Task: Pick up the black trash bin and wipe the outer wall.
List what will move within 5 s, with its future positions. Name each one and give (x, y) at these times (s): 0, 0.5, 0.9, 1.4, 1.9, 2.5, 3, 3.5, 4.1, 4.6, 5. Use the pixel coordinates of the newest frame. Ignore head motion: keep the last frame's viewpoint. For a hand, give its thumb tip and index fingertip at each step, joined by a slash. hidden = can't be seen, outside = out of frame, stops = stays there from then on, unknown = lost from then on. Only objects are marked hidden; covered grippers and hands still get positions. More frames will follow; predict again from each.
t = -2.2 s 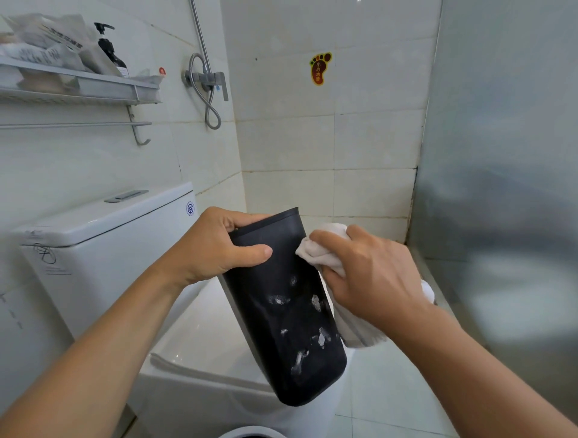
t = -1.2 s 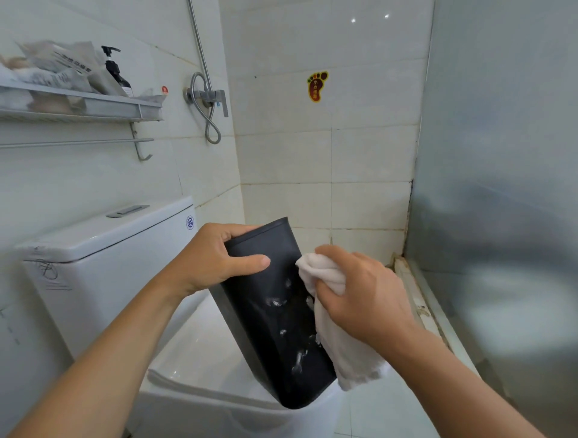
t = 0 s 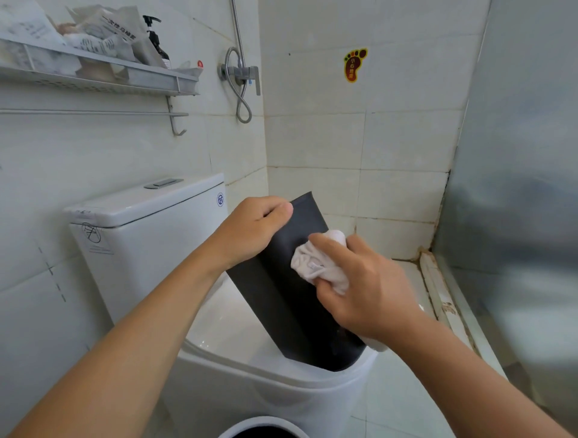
black trash bin: (294, 287) (282, 283) (284, 282) (286, 284) (289, 284) (293, 287) (294, 287) (289, 285) (286, 284) (293, 287) (293, 285)
white cleaning cloth: (321, 264) (305, 265) (334, 279) (326, 266) (336, 268) (340, 268) (343, 266) (343, 265) (324, 280) (344, 279) (348, 272)
left hand: (289, 205)/(269, 222) (292, 220)/(286, 226) (285, 216)/(280, 224) (287, 223)/(274, 230) (289, 226)/(278, 230) (294, 219)/(282, 226) (291, 219)/(283, 225) (286, 217)/(280, 226) (281, 217)/(265, 229) (289, 219)/(272, 230) (291, 218)/(273, 231)
right hand: (318, 279)/(313, 239) (292, 281)/(302, 241) (324, 285)/(325, 262) (314, 269)/(317, 247) (319, 264)/(323, 248) (321, 252)/(324, 234) (320, 251)/(323, 235) (323, 246)/(326, 231) (312, 284)/(315, 268) (328, 266)/(333, 253) (334, 254)/(340, 243)

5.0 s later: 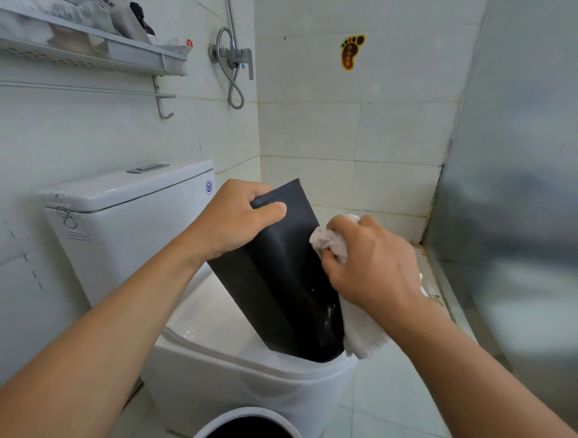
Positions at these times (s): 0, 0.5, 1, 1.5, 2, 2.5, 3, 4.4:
black trash bin: (280, 275) (276, 269) (274, 267) (277, 272) (273, 265) (264, 265) (263, 262) (267, 274)
white cleaning cloth: (338, 262) (320, 272) (330, 269) (353, 296) (305, 239) (307, 269) (308, 262) (289, 250)
left hand: (280, 205)/(261, 218) (272, 202)/(257, 214) (265, 204)/(254, 217) (256, 207)/(257, 207) (282, 218)/(272, 175) (267, 221)/(265, 181) (266, 215)/(265, 182) (280, 219)/(282, 192)
right hand: (324, 243)/(330, 232) (306, 274)/(310, 253) (309, 255)/(314, 241) (327, 246)/(331, 238) (291, 247)/(303, 207) (302, 285)/(314, 243) (303, 270)/(308, 231) (281, 261)/(290, 228)

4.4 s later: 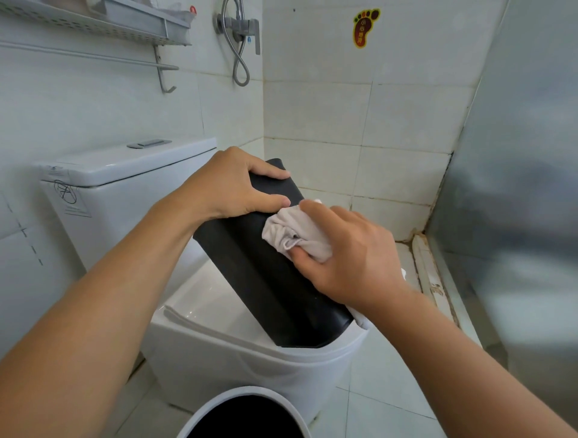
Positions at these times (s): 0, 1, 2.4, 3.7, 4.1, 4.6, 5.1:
black trash bin: (273, 257) (258, 250) (268, 254) (271, 254) (279, 259) (285, 262) (286, 259)
white cleaning cloth: (298, 233) (310, 279) (326, 270) (339, 263) (321, 227) (321, 249) (319, 234)
left hand: (289, 201)/(291, 173) (269, 196)/(270, 174) (280, 200)/(285, 174) (280, 203)/(288, 177) (271, 206)/(279, 174) (287, 187)/(282, 157) (312, 190)/(288, 152)
right hand: (290, 244)/(300, 210) (309, 292)/(303, 257) (318, 275)/(323, 250) (328, 264)/(336, 246) (312, 223)/(312, 210) (319, 260)/(341, 217) (307, 240)/(326, 216)

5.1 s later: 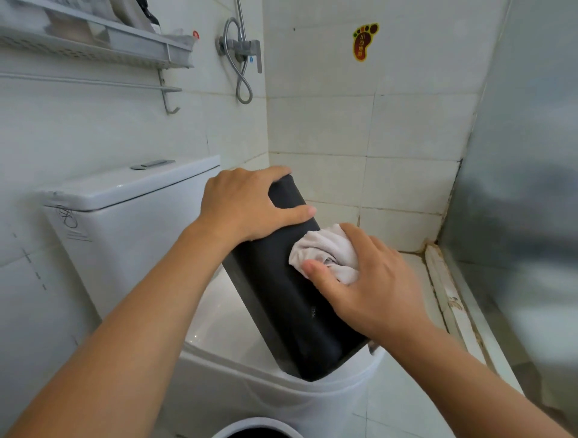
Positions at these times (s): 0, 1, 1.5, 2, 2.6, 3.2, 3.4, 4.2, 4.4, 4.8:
black trash bin: (292, 280) (293, 273) (293, 273) (281, 273) (286, 274) (277, 275) (282, 275) (283, 274) (280, 274) (285, 273)
white cleaning cloth: (325, 253) (302, 262) (322, 252) (324, 281) (340, 259) (344, 285) (329, 258) (328, 261) (323, 260) (329, 243)
left hand: (316, 206)/(290, 167) (318, 207)/(303, 179) (320, 205)/(302, 174) (310, 203)/(284, 184) (309, 205)/(281, 183) (304, 205)/(274, 192) (305, 204)/(272, 195) (309, 205)/(279, 190) (304, 205)/(275, 190) (308, 203)/(282, 185)
right hand: (312, 261)/(332, 233) (296, 282)/(300, 245) (311, 271)/(320, 242) (314, 302)/(319, 265) (327, 273)/(337, 252) (335, 303)/(335, 274) (317, 272)/(324, 250) (315, 276)/(321, 253) (313, 279)/(316, 249) (317, 259)/(323, 235)

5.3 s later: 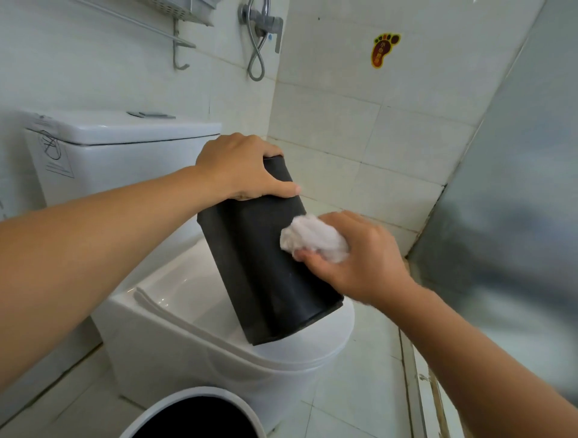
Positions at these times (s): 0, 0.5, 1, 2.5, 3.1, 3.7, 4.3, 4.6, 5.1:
black trash bin: (268, 252) (264, 251) (268, 252) (288, 265) (290, 268) (271, 266) (256, 277) (284, 291) (283, 291)
white cleaning cloth: (313, 238) (316, 271) (322, 269) (300, 208) (319, 170) (338, 255) (308, 254) (318, 202) (296, 246)
left hand: (301, 185)/(280, 164) (305, 187)/(278, 170) (313, 190)/(288, 167) (329, 90)/(324, 162) (332, 92)/(299, 177) (293, 131)/(248, 163) (274, 150)/(228, 164) (268, 172)/(225, 189) (285, 174)/(259, 198)
right hand: (300, 253)/(310, 229) (305, 290)/(312, 263) (308, 284)/(322, 265) (287, 219)/(309, 206) (296, 167)/(326, 175) (319, 253)/(328, 252) (288, 264)/(305, 242) (299, 194)/(315, 200) (278, 253)/(303, 231)

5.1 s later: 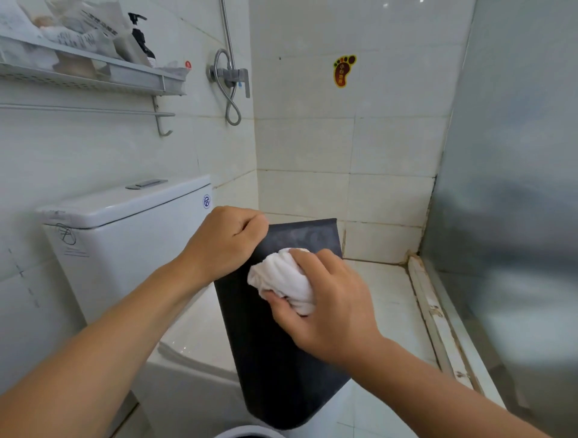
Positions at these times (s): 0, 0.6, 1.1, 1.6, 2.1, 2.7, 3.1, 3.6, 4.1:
black trash bin: (283, 321) (276, 300) (268, 300) (266, 299) (263, 304) (268, 295) (270, 294) (274, 292) (276, 299)
white cleaning cloth: (284, 278) (314, 250) (303, 243) (283, 225) (261, 222) (288, 228) (289, 226) (302, 216) (264, 221)
left hand: (263, 218)/(246, 242) (278, 223)/(252, 254) (270, 217)/(244, 257) (246, 213)/(220, 247) (230, 207)/(224, 250) (243, 218)/(219, 246) (250, 222)/(221, 249) (260, 248)/(240, 255) (260, 227)/(226, 246)
right hand: (269, 288)/(289, 262) (298, 246)/(316, 253) (289, 236)/(305, 246) (277, 215)/(292, 228) (254, 234)/(268, 205) (281, 205)/(293, 205) (282, 207)/(293, 207) (295, 198)/(305, 200) (258, 218)/(265, 203)

